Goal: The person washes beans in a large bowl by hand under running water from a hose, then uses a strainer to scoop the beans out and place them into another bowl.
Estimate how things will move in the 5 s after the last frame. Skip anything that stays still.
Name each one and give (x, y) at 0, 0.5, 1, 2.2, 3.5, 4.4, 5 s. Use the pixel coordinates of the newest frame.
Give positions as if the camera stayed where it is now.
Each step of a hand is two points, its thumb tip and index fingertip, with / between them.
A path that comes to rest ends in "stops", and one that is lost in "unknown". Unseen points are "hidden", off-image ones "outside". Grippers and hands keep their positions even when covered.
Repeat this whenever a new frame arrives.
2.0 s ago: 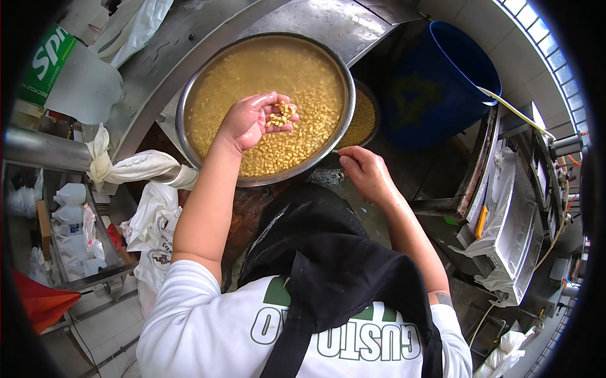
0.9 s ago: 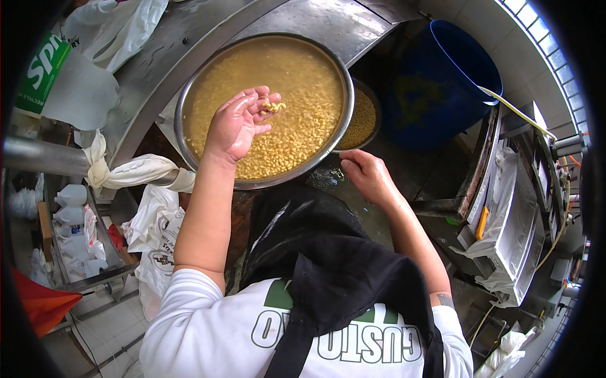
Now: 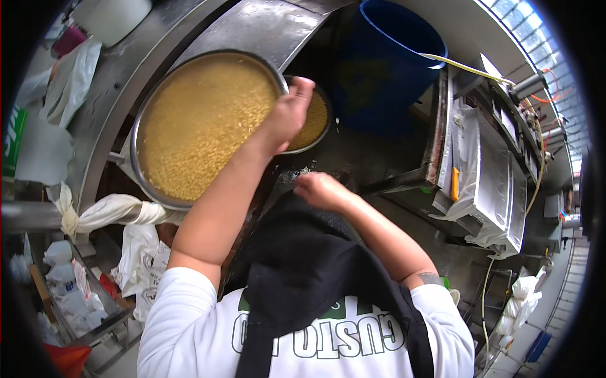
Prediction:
left hand: (286, 72)/(304, 81) (224, 153)/(219, 136) (278, 161)/(263, 146) (227, 178)/(231, 168) (284, 225)/(279, 220) (421, 350)/(412, 337) outside
right hand: (297, 188)/(297, 183) (356, 221)/(356, 217) (375, 238)/(375, 234) (355, 269)/(359, 265) (357, 367)/(356, 363) outside outside

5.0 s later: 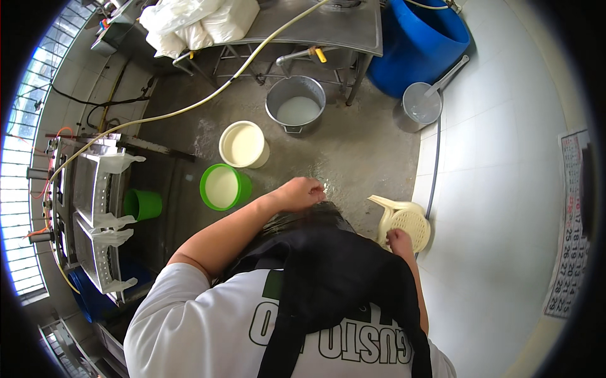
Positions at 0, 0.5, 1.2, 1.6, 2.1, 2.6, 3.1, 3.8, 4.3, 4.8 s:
knife with yellow handle: hidden hidden hidden hidden hidden hidden (477, 28) (362, 103) (333, 235) (294, 206)
long-handled metal ladle: (421, 103) (421, 103) (421, 103) (419, 110) (406, 121) (415, 113) (431, 86) hidden hidden hidden
left hand: (323, 193)/(321, 191) (373, 113)/(368, 117) (408, 68)/(402, 70) (442, 72)/(437, 80) (431, 83)/(424, 89) (424, 87)/(418, 91) (443, 60)/(437, 63) (371, 95)/(362, 92) (348, 246)/(343, 243) (325, 262)/(323, 265)
right hand: (388, 231)/(387, 233) (407, 164)/(409, 166) (443, 85)/(446, 86) (441, 82)/(443, 83) (430, 94)/(430, 93) (442, 95)/(443, 91) (489, 21)/(487, 19) (367, 88)/(363, 86) (325, 110)/(323, 113) (273, 71)/(272, 68)

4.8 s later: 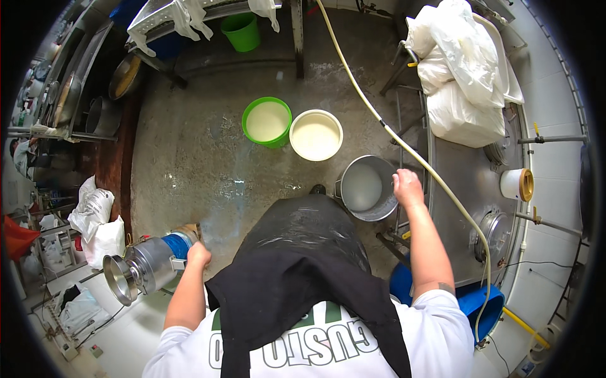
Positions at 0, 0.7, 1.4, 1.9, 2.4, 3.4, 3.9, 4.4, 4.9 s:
knife with yellow handle: (251, 212) (285, 149) (303, 125) (300, 128) (255, 118) (256, 109) (258, 112) (270, 138) (199, 132)
left hand: (205, 250)/(203, 247) (278, 159)/(276, 160) (292, 139)/(286, 138) (288, 143)/(282, 142) (244, 135)/(239, 134) (248, 122)/(243, 122) (250, 127)/(246, 127) (245, 155)/(245, 158) (185, 176)/(190, 176)
right hand: (394, 175)/(398, 172) (414, 181)/(415, 175) (413, 184)/(415, 178) (413, 184)/(416, 179) (416, 186)/(418, 181) (418, 187)/(420, 183) (417, 187)/(419, 182) (385, 174)/(388, 179) (297, 172)/(303, 171)

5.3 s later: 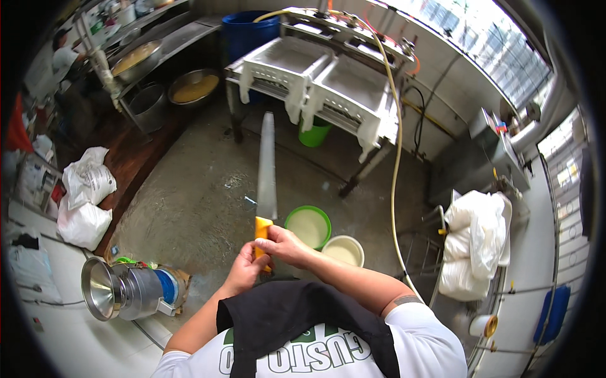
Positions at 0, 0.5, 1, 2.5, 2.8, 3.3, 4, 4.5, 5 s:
knife with yellow handle: (266, 194) (276, 156) (305, 73) (304, 66) (304, 66) hidden hidden hidden hidden
left hand: (265, 251)/(264, 242) (213, 241)/(214, 246) (197, 179)/(194, 184) (181, 70)/(182, 74) (159, 85)/(160, 89) (145, 98)/(144, 100) (131, 71)/(124, 71) (132, 80)/(130, 82) (131, 96)/(130, 99)
right hand: (261, 238)/(263, 237) (273, 181)/(274, 185) (292, 79)/(289, 81) (176, 78)/(175, 62) (171, 70)/(171, 63) (186, 57)/(186, 56) (153, 62)/(151, 56) (154, 69)/(150, 68) (148, 68)/(152, 69)

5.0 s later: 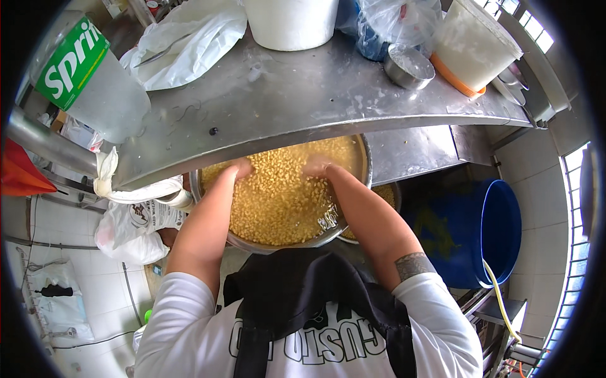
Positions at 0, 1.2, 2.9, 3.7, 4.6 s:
left hand: (254, 168)/(249, 168) (261, 140)/(273, 145) (282, 225)/(279, 221) (277, 203)/(279, 197) (270, 171)/(275, 173)
right hand: (304, 173)/(313, 173) (300, 142)/(295, 145) (300, 136)/(299, 117) (306, 148)/(312, 139) (294, 158)/(291, 141)

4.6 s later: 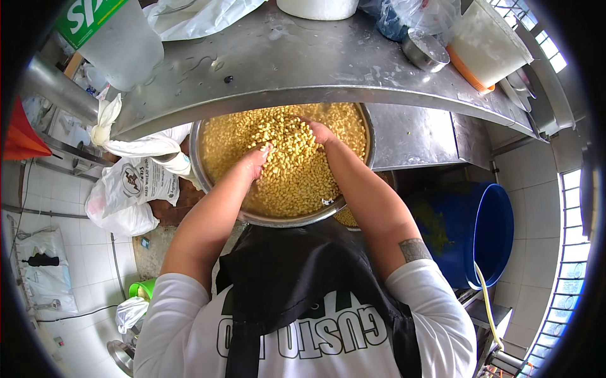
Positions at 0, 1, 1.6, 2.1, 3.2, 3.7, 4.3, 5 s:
left hand: (275, 144)/(280, 147) (287, 150)/(284, 140) (290, 158)/(292, 151) (270, 157)/(270, 150) (243, 186)/(235, 175) (243, 187)/(241, 190) (252, 184)/(245, 196) (239, 173)/(230, 183)
right hand: (303, 133)/(301, 116) (320, 156)/(315, 143) (286, 159)/(283, 155) (386, 244)/(390, 238) (388, 123)/(386, 119) (363, 106)/(362, 102) (384, 189)/(382, 183) (357, 192)/(379, 178)

